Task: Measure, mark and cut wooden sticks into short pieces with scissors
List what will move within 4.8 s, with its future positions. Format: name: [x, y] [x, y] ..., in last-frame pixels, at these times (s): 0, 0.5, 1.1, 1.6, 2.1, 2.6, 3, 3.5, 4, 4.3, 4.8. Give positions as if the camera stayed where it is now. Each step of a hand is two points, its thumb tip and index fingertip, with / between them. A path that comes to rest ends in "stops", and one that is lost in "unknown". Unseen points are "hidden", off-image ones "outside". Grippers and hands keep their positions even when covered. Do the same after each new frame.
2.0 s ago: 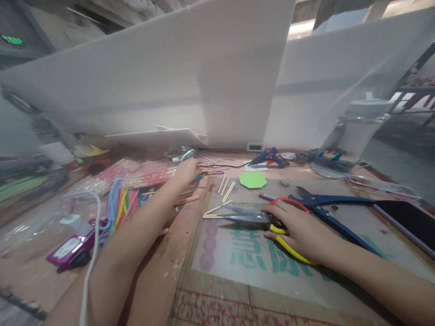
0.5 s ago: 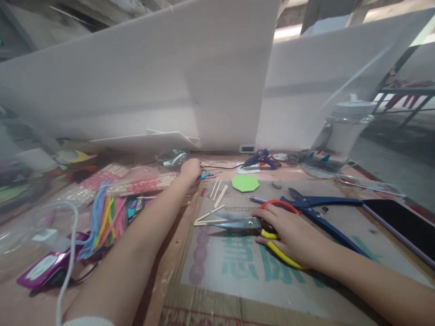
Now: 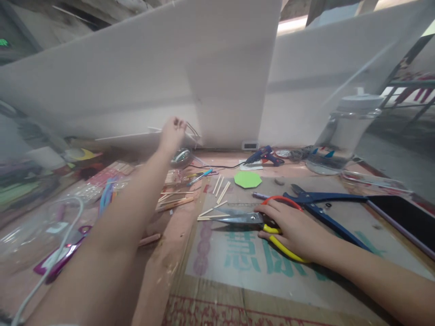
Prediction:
short wooden stick: hidden hidden hidden hidden hidden [169, 152] [172, 152] [176, 152] [181, 152] [191, 169] [219, 215]
purple pen: [261, 196] [261, 196] [261, 196] [261, 196] [261, 196] [261, 196] [261, 196] [236, 182] [208, 180] stops
right hand: [258, 232]/[255, 215] [258, 232]/[256, 217] [271, 231]/[258, 217] unknown

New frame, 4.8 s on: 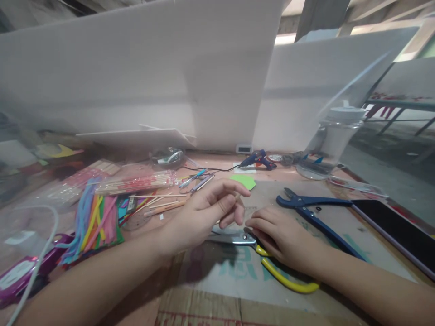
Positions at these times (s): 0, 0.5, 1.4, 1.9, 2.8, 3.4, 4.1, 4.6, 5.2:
scissors with red and yellow handles: [253, 239] [259, 230] [271, 212] stops
short wooden stick: [219, 221] [239, 195] [240, 204] [223, 207] [222, 206] [221, 204] stops
left hand: [240, 195]/[247, 196] [242, 193]/[238, 198] [238, 196]/[243, 204] [231, 206]/[244, 210] [227, 205]/[244, 208] [230, 203]/[244, 208] [227, 205]/[244, 206] stops

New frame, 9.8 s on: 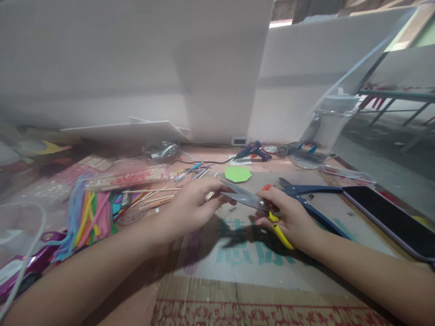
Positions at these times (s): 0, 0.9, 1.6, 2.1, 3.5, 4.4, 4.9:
scissors with red and yellow handles: [262, 205] [267, 197] [265, 199] [264, 199] [264, 200] [264, 202] [264, 203]
short wooden stick: [213, 194] [219, 181] [217, 180] [216, 180] [211, 179] [222, 189] [223, 190]
left hand: [225, 194]/[237, 198] [222, 187]/[201, 202] [218, 184]/[195, 199] [217, 183]/[195, 201] [219, 181]/[201, 197] [231, 190]/[233, 202] [228, 193]/[231, 205]
right hand: [251, 219]/[252, 202] [254, 206]/[257, 192] [252, 207]/[254, 194] [252, 208]/[256, 193] [252, 209]/[254, 195] [254, 215]/[256, 197] [253, 215]/[255, 199]

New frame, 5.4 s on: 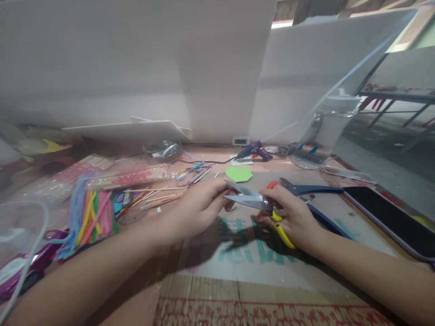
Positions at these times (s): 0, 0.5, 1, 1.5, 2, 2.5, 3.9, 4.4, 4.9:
scissors with red and yellow handles: [266, 204] [266, 205] [265, 204] [265, 204] [243, 211] [244, 221] [277, 192] [305, 189] [294, 184]
yellow sandpaper sheet: hidden hidden hidden [422, 103] [422, 103] [362, 206] [242, 270] stops
short wooden stick: [226, 192] [225, 190] [225, 191] [223, 188] hidden hidden [216, 219] [230, 219] [270, 198]
left hand: [229, 193]/[239, 202] [229, 193]/[232, 205] [229, 191]/[237, 199] [230, 192]/[234, 204] [211, 160]/[190, 175] [218, 168]/[223, 171] [221, 228]/[229, 219] [234, 184]/[256, 186] [241, 254]/[245, 230]
right hand: [256, 213]/[257, 200] [253, 215]/[257, 204] [254, 215]/[256, 199] [253, 218]/[255, 204] [252, 223]/[241, 205] [366, 224]/[333, 194] [301, 209]/[283, 187] [307, 194]/[297, 186] [270, 188]/[264, 203]

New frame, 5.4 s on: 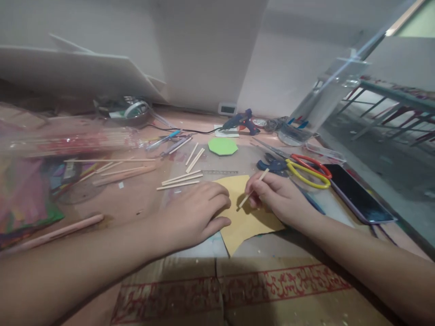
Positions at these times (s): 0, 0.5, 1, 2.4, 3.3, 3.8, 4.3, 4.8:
yellow sandpaper sheet: [243, 213] [243, 213] [237, 214] [237, 222] [243, 217] [237, 217] [241, 217] [242, 217]
short wooden stick: [253, 188] [265, 188] [252, 193] [244, 187] [258, 187] [247, 203] [252, 185] [259, 190]
left hand: [231, 220]/[227, 211] [228, 220]/[229, 209] [229, 222]/[230, 207] [236, 215]/[233, 210] [228, 215]/[229, 213] [226, 222]/[228, 209] [223, 221]/[227, 208] [222, 213]/[225, 207]
right hand: [249, 182]/[248, 196] [255, 184]/[243, 181] [239, 202]/[236, 211] [241, 185]/[243, 192] [242, 192]/[247, 196] [240, 209]/[238, 216] [251, 190]/[242, 186] [249, 186]/[244, 202]

